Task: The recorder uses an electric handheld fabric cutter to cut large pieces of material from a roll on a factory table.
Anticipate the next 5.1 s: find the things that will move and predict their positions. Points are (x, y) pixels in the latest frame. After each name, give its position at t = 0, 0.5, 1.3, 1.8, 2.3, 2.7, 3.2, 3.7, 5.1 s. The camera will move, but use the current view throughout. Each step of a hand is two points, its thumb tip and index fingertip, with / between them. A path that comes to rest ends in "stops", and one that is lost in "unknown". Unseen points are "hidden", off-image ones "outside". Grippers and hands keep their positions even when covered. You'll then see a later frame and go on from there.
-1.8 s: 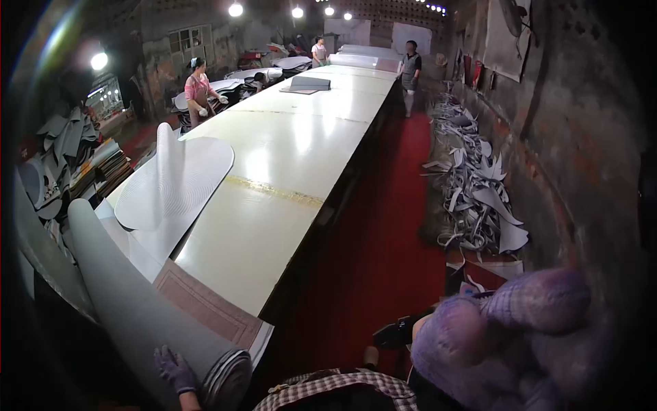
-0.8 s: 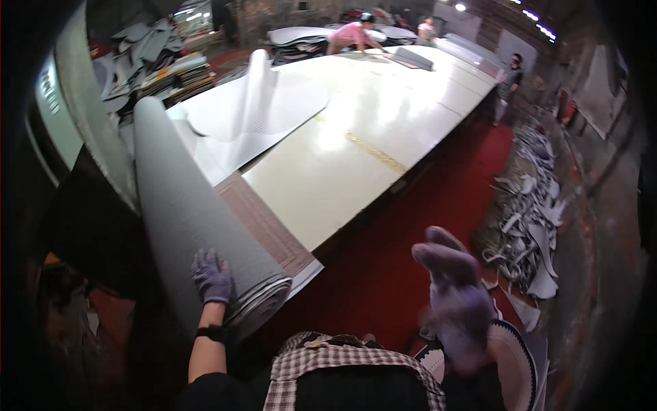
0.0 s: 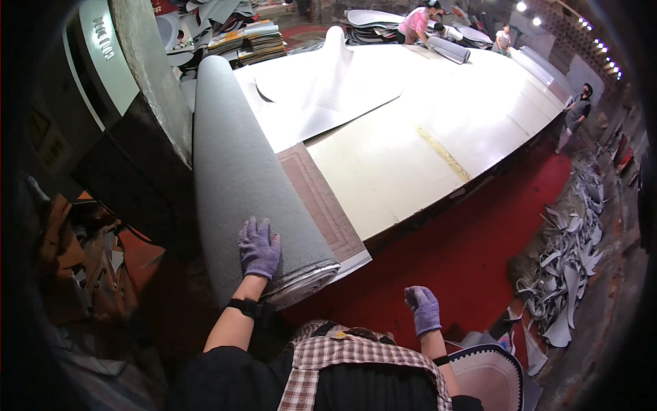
large grey-backed roll of mat material: (241, 175) (241, 175) (241, 175) (241, 175) (241, 175) (241, 175) (214, 177) (230, 170) (374, 120)
white mat sheet with oval swirl pattern: (323, 90) (323, 90) (323, 90) (323, 90) (338, 84) (350, 72) (359, 68) stops
left hand: (275, 236)/(263, 220) (279, 241)/(268, 222) (272, 260)/(247, 243) (281, 258)/(243, 254) (277, 261)/(237, 270) (279, 254)/(239, 263) (202, 281)/(196, 283) (240, 245)/(220, 253) (452, 188)/(459, 166)
right hand: (416, 290)/(413, 289) (435, 246)/(431, 245) (424, 138)/(419, 146) (396, 121)/(392, 127) (377, 96)/(378, 101) (398, 118)/(397, 123) (427, 185)/(427, 189) (420, 245)/(417, 253) (443, 320)/(440, 323)

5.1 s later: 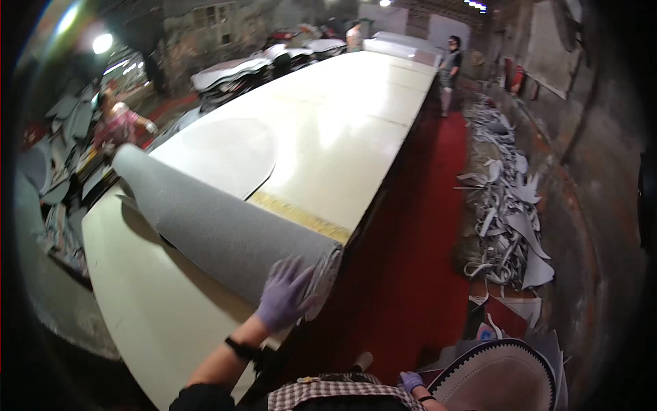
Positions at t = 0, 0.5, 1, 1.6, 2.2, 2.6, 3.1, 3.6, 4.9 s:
large grey-backed roll of mat material: (216, 226) (245, 178) (286, 153) (307, 135) (320, 122) (340, 99) (363, 89) (371, 82) (389, 76)
left hand: (316, 297)/(313, 266) (327, 269)/(315, 248) (375, 165)/(368, 154) (383, 138)/(376, 130) (387, 143)/(376, 144) (402, 121)/(394, 114) (420, 96)/(414, 91) (427, 85)/(422, 84) (424, 75)/(417, 75)
right hand: (402, 375)/(401, 377) (446, 338)/(445, 340) (456, 284)/(453, 287) (477, 209)/(478, 211) (403, 135)/(401, 136) (451, 151)/(453, 154) (460, 156)/(461, 160) (453, 131)/(453, 133) (444, 100)/(443, 101)

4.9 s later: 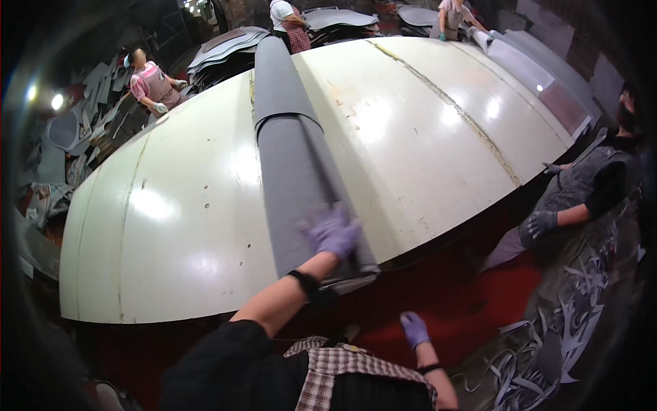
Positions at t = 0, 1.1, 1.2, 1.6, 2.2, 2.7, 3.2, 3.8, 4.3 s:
large grey-backed roll of mat material: (293, 154) (433, 113) (440, 112) (443, 106) (461, 96) stops
left hand: (358, 221)/(337, 205) (477, 195)/(469, 179) (474, 205)/(466, 188) (400, 242)/(389, 229) (329, 271)/(315, 265) (384, 261)/(370, 259) (390, 269)/(378, 267) (396, 269)/(384, 266) unknown
right hand: (400, 318)/(400, 316) (462, 260)/(453, 246) (455, 232)/(450, 211) (467, 194)/(471, 175) (466, 233)/(476, 216) (458, 239)/(462, 225) (458, 244)/(460, 231) (465, 254)/(468, 243) (467, 257)/(470, 246)

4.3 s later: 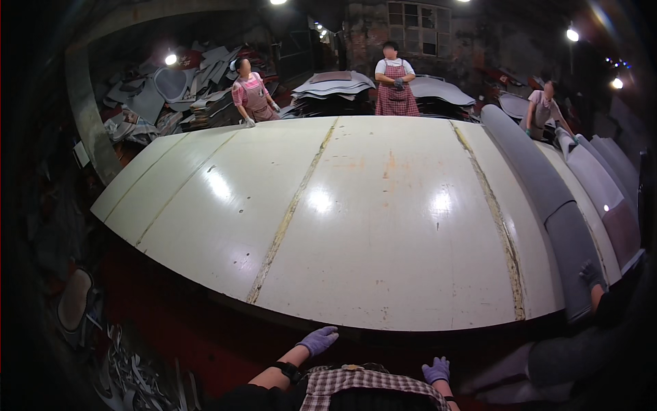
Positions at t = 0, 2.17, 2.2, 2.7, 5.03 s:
right hand: (422, 366)/(436, 358) (437, 381)/(444, 381) (437, 382)/(444, 382) (431, 387)/(433, 386) (429, 384)/(430, 387)

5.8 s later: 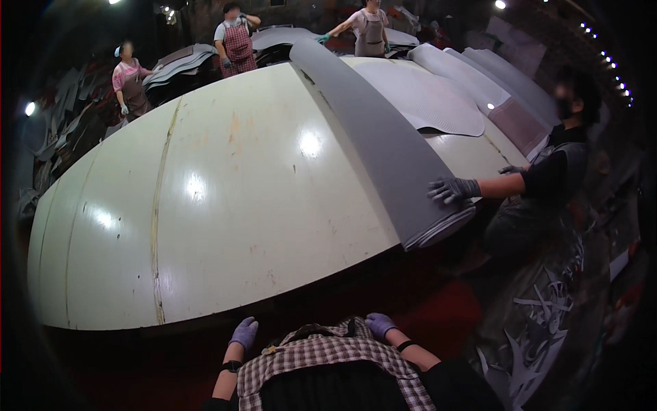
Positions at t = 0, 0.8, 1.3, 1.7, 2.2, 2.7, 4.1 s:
large grey-backed roll of mat material: (382, 139) (273, 166) (183, 200) (151, 204) (109, 220) (99, 230) (43, 253)
left hand: (258, 323)/(255, 317) (223, 374)/(218, 369) (170, 406)/(168, 402) (139, 406)/(137, 403) outside unknown
right hand: (366, 321)/(368, 318) (300, 250)/(320, 224) (164, 313)/(163, 298) (129, 293)/(133, 274) (78, 277)/(78, 266) (82, 285)/(89, 279) (42, 297)/(44, 291)

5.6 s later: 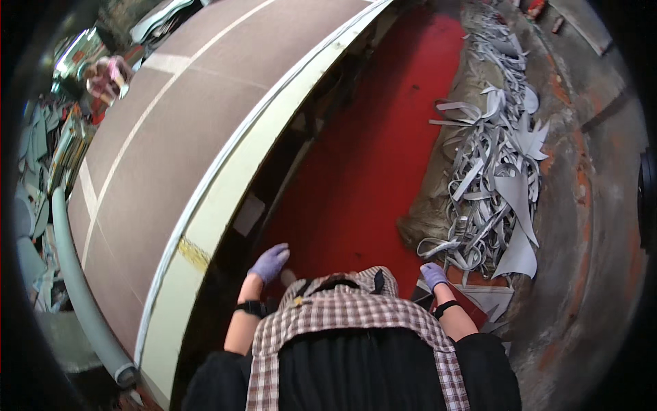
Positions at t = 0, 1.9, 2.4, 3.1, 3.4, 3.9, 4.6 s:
yellow electric fabric cutter: hidden hidden hidden hidden hidden (407, 51) outside
left hand: (288, 253)/(287, 246) (361, 37)/(356, 40) (366, 17)/(359, 14) (362, 19)/(353, 16) (362, 19)/(353, 18) (360, 19)/(353, 16) (412, 19)/(408, 24)
right hand: (420, 266)/(422, 268) (419, 54)/(418, 59) (392, 39)/(388, 41) (376, 82)/(374, 88) (379, 79)/(377, 84) (407, 49)/(407, 54) outside

